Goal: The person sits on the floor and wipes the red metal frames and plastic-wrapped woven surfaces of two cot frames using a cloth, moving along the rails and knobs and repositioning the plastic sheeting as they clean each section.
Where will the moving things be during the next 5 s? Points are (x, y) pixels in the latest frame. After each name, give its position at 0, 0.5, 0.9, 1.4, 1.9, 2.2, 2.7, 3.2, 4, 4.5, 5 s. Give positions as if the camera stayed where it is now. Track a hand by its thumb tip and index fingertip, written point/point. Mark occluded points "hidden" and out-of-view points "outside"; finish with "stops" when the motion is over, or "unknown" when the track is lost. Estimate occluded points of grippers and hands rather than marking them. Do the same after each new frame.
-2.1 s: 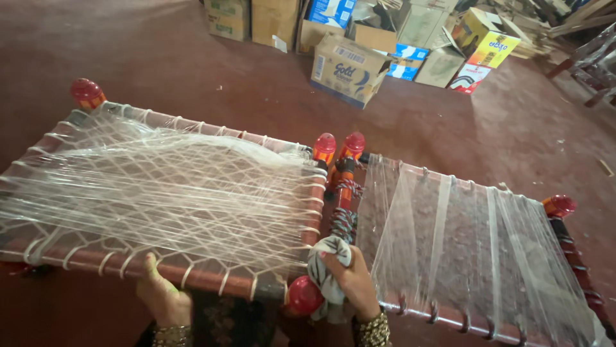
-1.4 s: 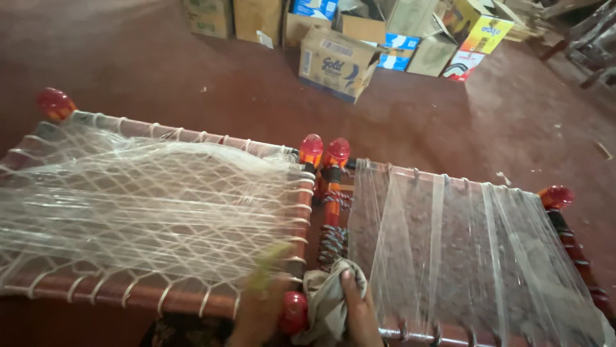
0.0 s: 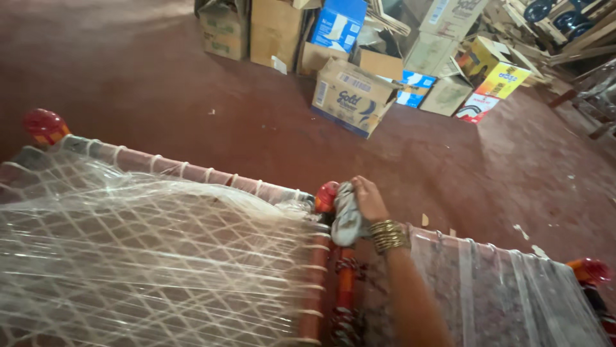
grey cleaning cloth: (346, 216) (338, 207) (335, 205) (348, 206) (357, 217) (344, 202) (352, 249) outside outside outside outside
right hand: (356, 177)/(355, 178) (332, 175)/(333, 179) (341, 176)/(340, 178) (342, 242)/(330, 225) (366, 223)/(361, 210) (334, 195)/(347, 172) (366, 274)/(356, 252) outside outside outside outside

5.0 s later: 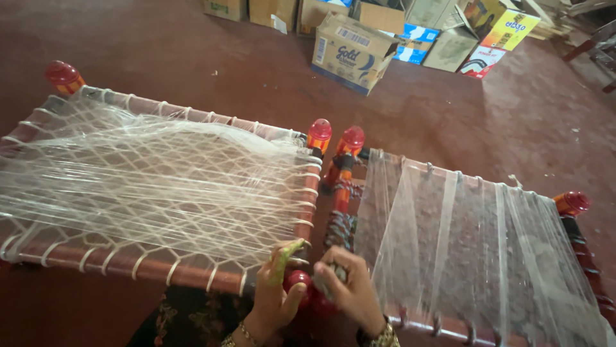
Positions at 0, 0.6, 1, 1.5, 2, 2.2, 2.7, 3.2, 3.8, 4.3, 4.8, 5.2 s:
grey cleaning cloth: (333, 278) (332, 309) (317, 293) (327, 203) (327, 190) (336, 187) (346, 155) (318, 144) (309, 146) (308, 136) (331, 141) (342, 157)
left hand: (308, 282)/(301, 242) (311, 291)/(312, 267) (288, 229)/(307, 219) (293, 224)/(284, 202) (328, 243)/(311, 206) (334, 195)/(323, 171) (320, 172)/(304, 157) (312, 169)/(303, 156) (310, 164)/(301, 154) (306, 162)/(298, 153) (307, 155)/(299, 152) (306, 154)/(298, 150)
right hand: (317, 265)/(324, 274) (310, 307)/(314, 310) (321, 299)/(315, 298) (320, 228)/(326, 200) (327, 203)/(325, 175) (334, 200)/(336, 176) (349, 171)/(351, 150) (306, 157)/(306, 154) (313, 131)/(311, 123) (321, 148)/(315, 140) (333, 148)/(339, 135) (352, 141)/(352, 139)

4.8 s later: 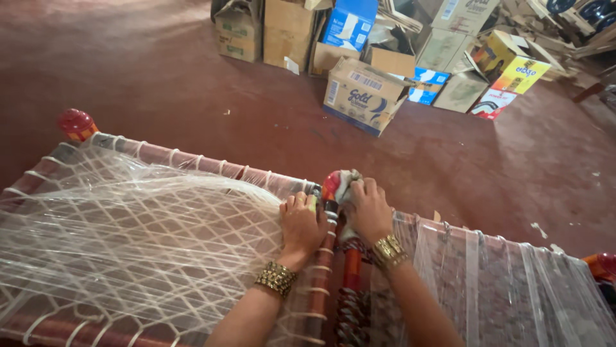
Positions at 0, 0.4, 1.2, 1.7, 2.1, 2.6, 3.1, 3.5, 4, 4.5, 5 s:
grey cleaning cloth: (347, 191) (357, 204) (381, 228) (363, 235) (367, 201) (368, 198) (370, 241) (383, 276) (385, 205) (371, 276) outside
left hand: (322, 207)/(314, 203) (322, 206)/(313, 201) (321, 208)/(311, 202) (323, 210)/(313, 201) (326, 211)/(314, 202) (326, 210)/(315, 202) (322, 208)/(312, 202) (323, 208)/(313, 202) (322, 209)/(312, 202) (320, 211)/(314, 203) (330, 223)/(311, 198)
right hand: (349, 199)/(356, 185) (368, 189)/(367, 186) (394, 227)/(403, 217) (364, 252)/(361, 237) (362, 224)/(368, 204) (375, 188)/(371, 184) (385, 235)/(377, 229) (408, 268)/(400, 268) (368, 230)/(376, 199) (378, 300)/(367, 265) outside

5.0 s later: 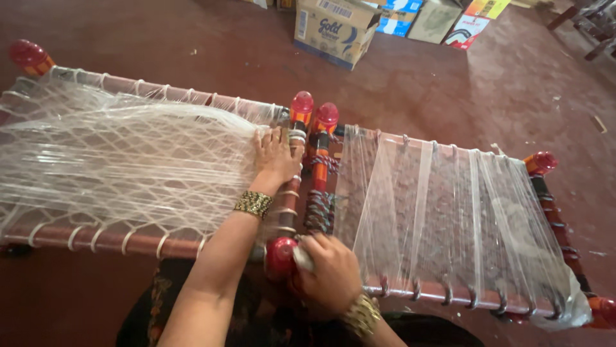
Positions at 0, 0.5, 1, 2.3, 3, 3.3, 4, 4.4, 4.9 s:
grey cleaning cloth: (304, 255) (315, 264) (289, 252) (332, 122) (335, 129) (334, 148) (373, 124) (387, 160) (339, 166)
right hand: (301, 266)/(299, 244) (310, 289)/(305, 262) (278, 269)/(276, 243) (336, 132)/(334, 120) (323, 143)/(348, 118) (334, 151)/(333, 145) (347, 146)/(346, 139) (363, 173)/(372, 155) (338, 183)/(335, 159)

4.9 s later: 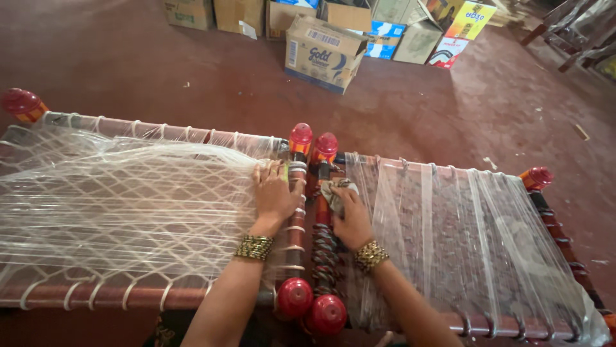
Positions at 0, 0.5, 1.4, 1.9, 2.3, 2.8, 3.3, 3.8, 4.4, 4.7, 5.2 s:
grey cleaning cloth: (338, 195) (319, 220) (319, 232) (324, 194) (356, 139) (318, 142) (293, 130) (288, 148) (304, 170) (332, 160) (332, 154)
right hand: (338, 212)/(334, 188) (331, 229)/(319, 217) (332, 260)/(319, 238) (326, 206)/(320, 183) (357, 155)/(365, 133) (316, 143)/(321, 127) (299, 144)/(302, 124) (289, 140)/(293, 135) (312, 183)/(298, 165) (328, 164)/(324, 146) (330, 141)/(337, 133)

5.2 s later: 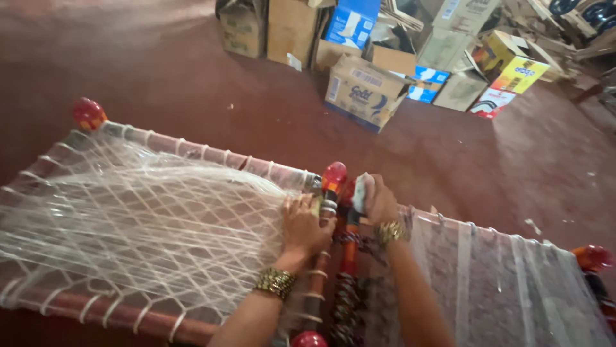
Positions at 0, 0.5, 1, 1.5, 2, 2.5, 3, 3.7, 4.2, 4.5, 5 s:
grey cleaning cloth: (363, 194) (358, 237) (357, 233) (352, 251) (348, 271) (374, 273) (352, 246) (330, 203) (317, 176) (320, 177) (338, 174)
left hand: (335, 220)/(316, 194) (334, 217)/(314, 193) (332, 217)/(312, 194) (331, 215)/(314, 193) (332, 217)/(315, 194) (333, 216)/(317, 192) (332, 218)/(318, 193) (318, 211)/(316, 185) (329, 212)/(319, 195) stops
right hand: (363, 181)/(371, 173) (359, 253)/(355, 226) (342, 265)/(353, 224) (356, 289)/(338, 269) (343, 294)/(348, 259) (368, 267)/(358, 257) (354, 242)/(350, 233) (331, 216)/(334, 205) (327, 174)/(325, 164) (322, 163)/(332, 160) (339, 193)/(333, 179)

